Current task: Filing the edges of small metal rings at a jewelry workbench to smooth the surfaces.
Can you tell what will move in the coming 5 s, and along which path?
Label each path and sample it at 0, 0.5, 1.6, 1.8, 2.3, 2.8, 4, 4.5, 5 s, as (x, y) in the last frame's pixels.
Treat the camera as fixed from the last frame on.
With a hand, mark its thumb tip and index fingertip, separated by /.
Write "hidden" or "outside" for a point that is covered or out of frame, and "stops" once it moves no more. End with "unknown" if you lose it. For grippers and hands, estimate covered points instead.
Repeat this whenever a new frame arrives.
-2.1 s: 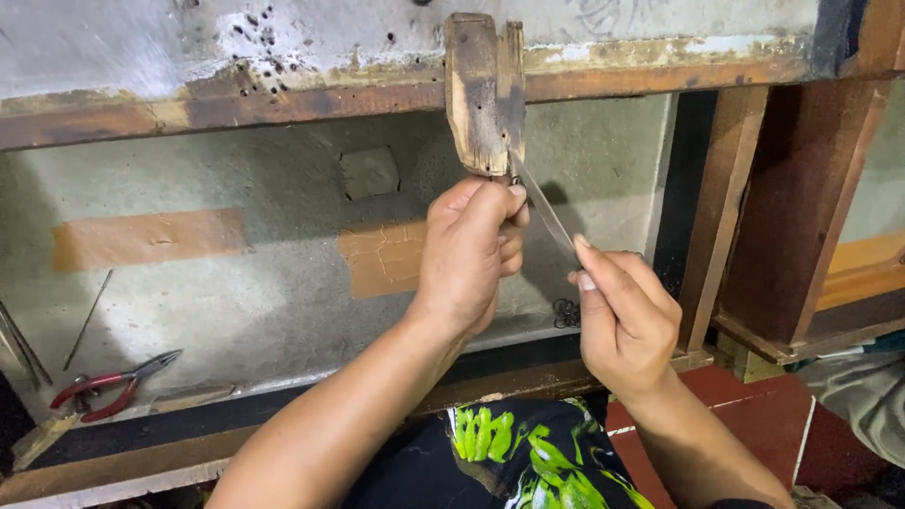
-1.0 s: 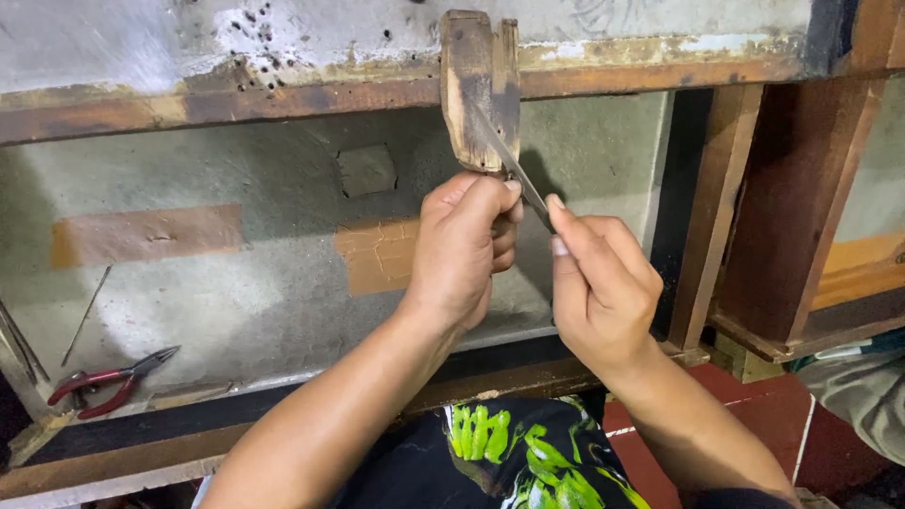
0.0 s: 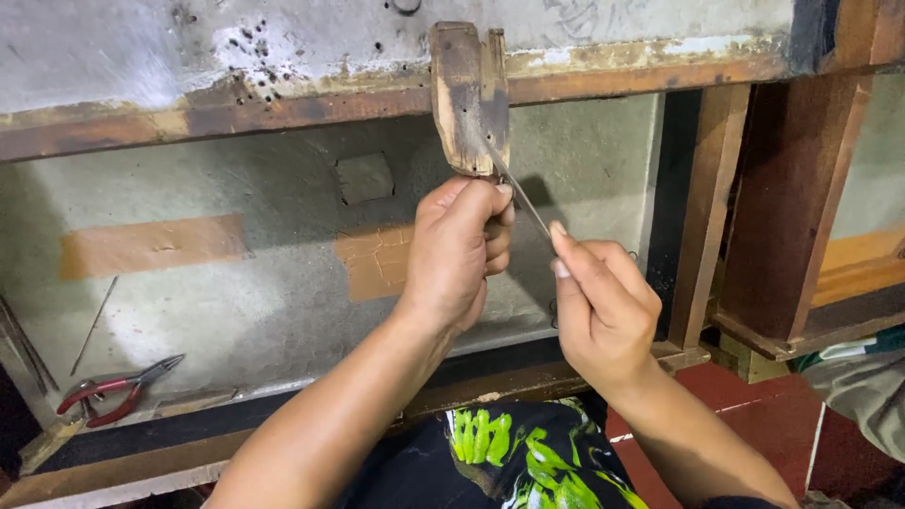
flat metal hand file: (520, 195) (525, 197) (519, 189) (502, 164) (545, 214) (537, 218) (520, 197) (516, 192) (530, 208)
left hand: (507, 194)/(507, 217) (507, 193)/(509, 216) (508, 195)/(503, 219) (508, 195)/(504, 219) (501, 196)/(497, 215) (500, 199)/(493, 219) (499, 199)/(489, 220) (499, 200)/(484, 222) (504, 201)/(483, 225)
right hand: (564, 258)/(552, 229) (570, 262)/(557, 232) (558, 255)/(549, 223) (551, 230)/(537, 197) (582, 279)/(574, 246) (582, 276)/(570, 251) (560, 258)/(550, 230) (557, 256)/(546, 228) (570, 269)/(559, 234)

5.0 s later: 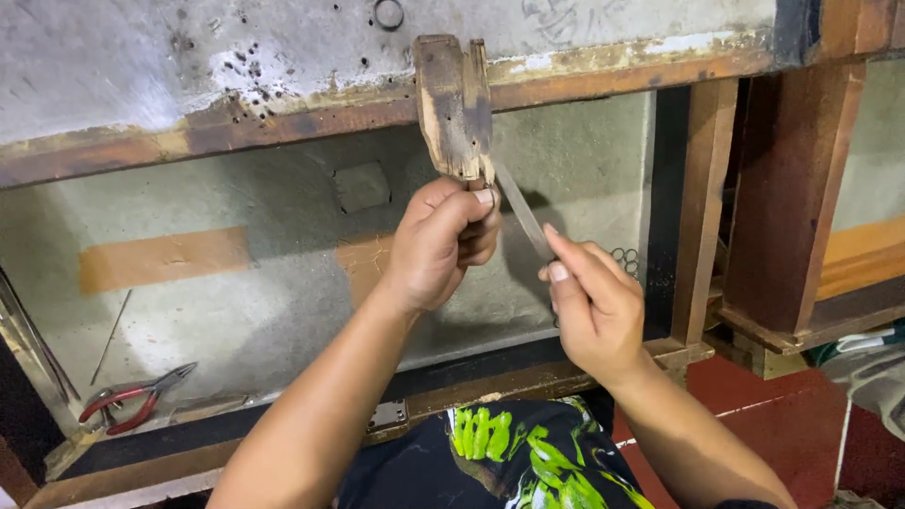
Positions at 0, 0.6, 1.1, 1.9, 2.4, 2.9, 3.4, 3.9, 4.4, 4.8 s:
flat metal hand file: (520, 208) (493, 176) (482, 158) (544, 215) (510, 190) (507, 194) (571, 202) (636, 251) (629, 254) (616, 238)
small dark metal ring: (489, 191) (493, 187) (494, 186) (494, 196) (494, 196) (493, 196) (532, 256) (564, 323) (568, 328) (549, 316)
left hand: (493, 203)/(474, 227) (494, 199)/(493, 227) (495, 197)/(492, 221) (487, 197)/(491, 209) (487, 194)/(492, 205) (492, 196)/(495, 211) (532, 257)/(537, 253) (545, 356)/(550, 319) (547, 361)/(550, 323) (534, 333)/(535, 307)
right hand: (562, 267)/(549, 232) (541, 240)/(523, 206) (532, 225)/(513, 186) (571, 267)/(565, 234) (549, 239)/(536, 206) (552, 252)/(536, 222) (544, 258)/(541, 242) (573, 307)/(571, 299) stops

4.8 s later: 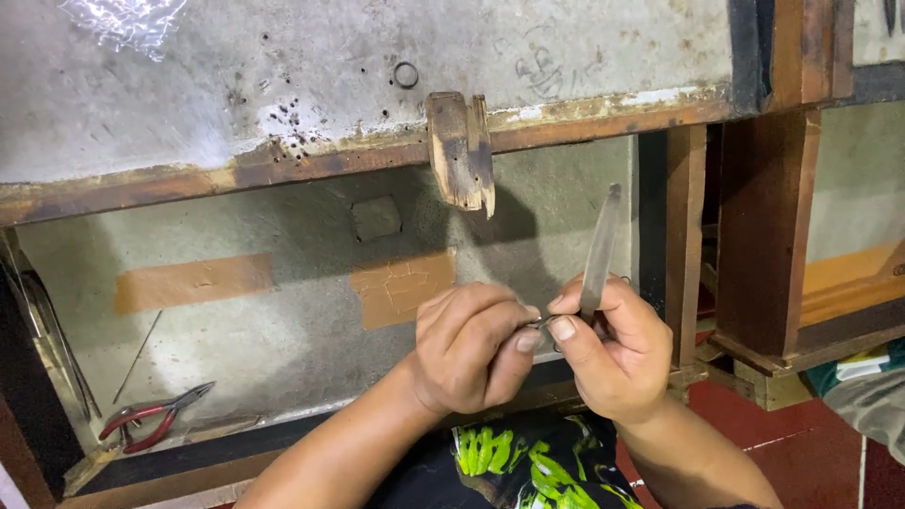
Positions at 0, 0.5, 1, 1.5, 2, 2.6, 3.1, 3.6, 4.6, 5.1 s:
flat metal hand file: (600, 254) (578, 233) (575, 229) (588, 240) (578, 258) (615, 302) (603, 297) (592, 300) (492, 176) (465, 200)
small dark metal ring: (542, 322) (529, 297) (520, 294) (519, 300) (534, 296) (552, 333) (542, 325) (535, 320) (489, 218) (489, 225)
left hand: (527, 334)/(528, 313) (510, 294)/(531, 302) (514, 290)/(526, 308) (523, 291)/(539, 298) (530, 303)/(531, 284) (543, 339)/(546, 327) (534, 328)/(536, 315) (525, 325)/(523, 304) (483, 224)/(478, 230) (485, 228)/(479, 224)
right hand: (561, 320)/(557, 311) (547, 298)/(546, 299) (531, 297)/(541, 289) (534, 305)/(548, 289) (538, 306)/(540, 294) (555, 323)/(554, 315) (551, 322)/(551, 315) (549, 334)/(550, 321) (501, 219)/(499, 214) (519, 208)/(506, 212)

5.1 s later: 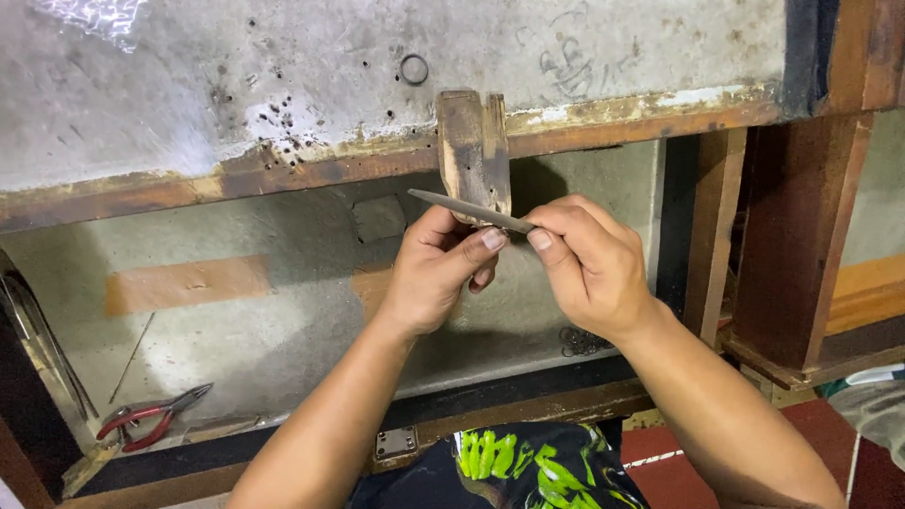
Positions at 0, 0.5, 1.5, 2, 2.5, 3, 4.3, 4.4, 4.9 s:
flat metal hand file: (478, 212) (471, 211) (527, 215) (520, 225) (471, 209) (514, 217) (537, 246) (523, 237) (510, 227)
right hand: (538, 223)/(523, 226) (539, 224)/(524, 227) (580, 234)/(563, 236) (573, 241)/(556, 243) (538, 225)/(523, 227) (562, 239)/(551, 235) (573, 270)/(551, 252) (561, 263)/(537, 241) (545, 254)/(526, 234)

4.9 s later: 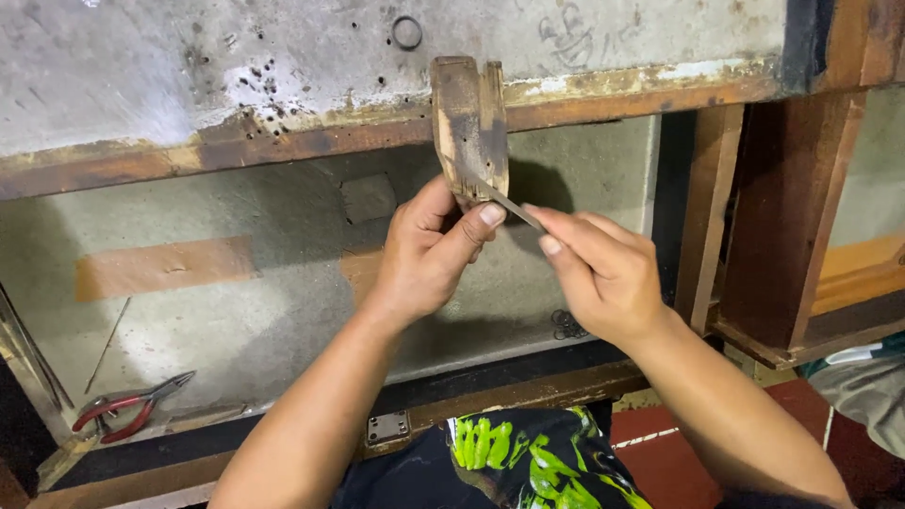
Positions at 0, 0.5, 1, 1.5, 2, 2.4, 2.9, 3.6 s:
flat metal hand file: (508, 205) (490, 192) (574, 211) (591, 255) (596, 257) (570, 231) (530, 218) (526, 234)
small dark metal ring: (502, 211) (504, 211) (515, 232) (540, 279) (537, 283) (510, 247) (492, 213) (494, 210)
left hand: (497, 204)/(486, 219) (500, 198)/(485, 213) (519, 234)/(517, 238) (542, 274)/(553, 261) (537, 275)/(552, 273) (510, 247)/(525, 252) (492, 211)/(505, 223) (495, 213)/(501, 226)
right hand: (544, 233)/(524, 212) (545, 223)/(520, 203) (564, 265)/(558, 231) (548, 292)/(556, 284) (549, 294)/(557, 288) (565, 275)/(554, 245) (566, 269)/(551, 228) (565, 287)/(549, 250)

